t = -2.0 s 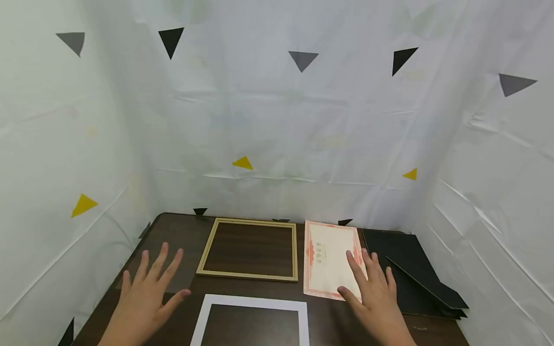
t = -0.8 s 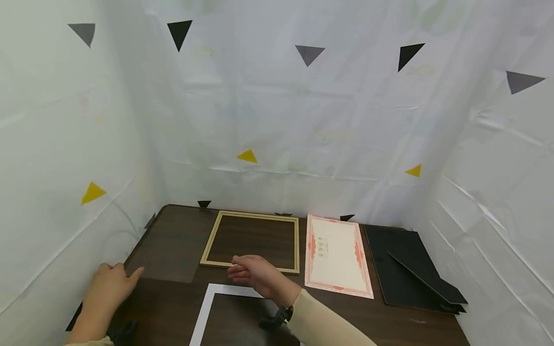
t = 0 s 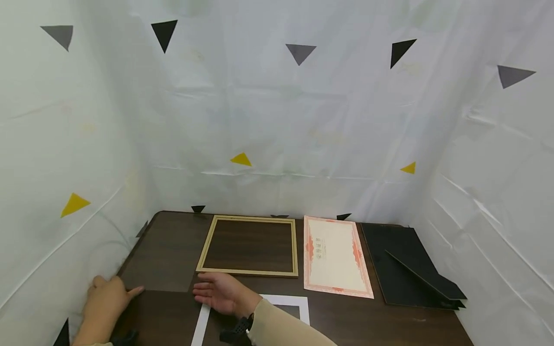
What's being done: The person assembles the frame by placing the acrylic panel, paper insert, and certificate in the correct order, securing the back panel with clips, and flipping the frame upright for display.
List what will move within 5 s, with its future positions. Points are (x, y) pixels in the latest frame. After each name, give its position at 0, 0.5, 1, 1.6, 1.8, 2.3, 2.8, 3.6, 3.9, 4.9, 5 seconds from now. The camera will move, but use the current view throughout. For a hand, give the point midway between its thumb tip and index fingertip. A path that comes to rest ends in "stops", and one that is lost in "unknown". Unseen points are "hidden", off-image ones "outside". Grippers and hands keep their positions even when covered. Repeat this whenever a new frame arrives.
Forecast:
clear acrylic panel: (168, 250) (166, 250) (163, 251) (154, 252) (153, 254) (162, 258) (189, 257) (238, 274) (244, 275) (251, 253) (251, 250)
left hand: (140, 289) (141, 283) (134, 283) (123, 269) (122, 272) (135, 278) (164, 278) (203, 264) (206, 264) (210, 255) (210, 254)
right hand: (203, 271) (199, 273) (201, 277) (201, 282) (199, 285) (202, 281) (228, 268) (283, 273) (294, 274) (297, 251) (296, 251)

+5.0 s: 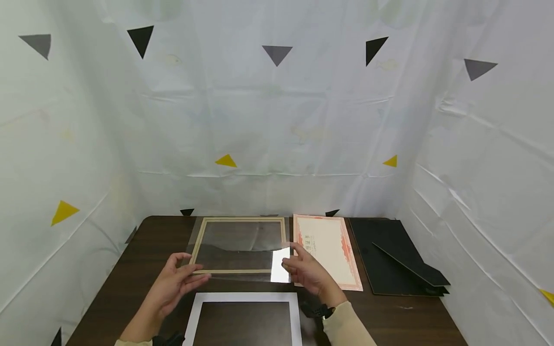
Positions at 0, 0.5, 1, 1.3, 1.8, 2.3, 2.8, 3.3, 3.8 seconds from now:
clear acrylic panel: (240, 249) (242, 246) (243, 246) (244, 245) (248, 245) (250, 245) (250, 245) (244, 244) (243, 244)
left hand: (199, 256) (207, 258) (211, 255) (213, 254) (207, 253) stops

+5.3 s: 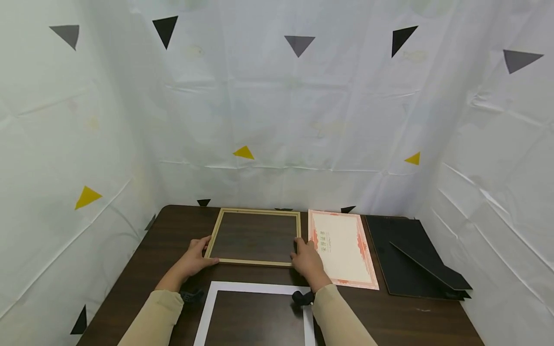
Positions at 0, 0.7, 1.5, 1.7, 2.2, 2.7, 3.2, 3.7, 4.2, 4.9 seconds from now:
white paper mat insert: (256, 319) (256, 319) (256, 319) (256, 319) (256, 319) (256, 319) (255, 317) (256, 314) (258, 313) (264, 298)
right hand: (294, 242) (300, 245) (305, 272) (306, 287) (305, 293) (305, 296) (306, 297) (307, 295) (312, 296) (313, 283)

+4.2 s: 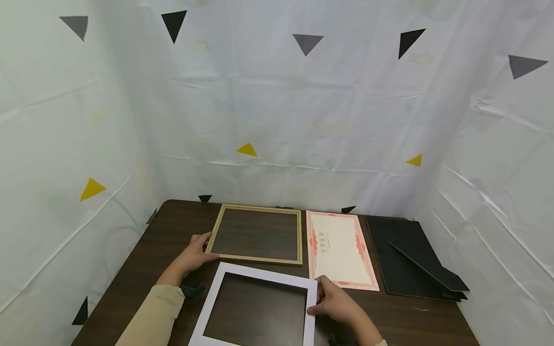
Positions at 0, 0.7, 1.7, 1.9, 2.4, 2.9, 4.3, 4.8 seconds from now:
white paper mat insert: (258, 309) (264, 295) (278, 270) (276, 269) (275, 259) (283, 242) (260, 232) (257, 233)
right hand: (312, 294) (314, 281) (323, 265) (322, 265) (321, 260) (325, 247) (303, 242) (297, 245)

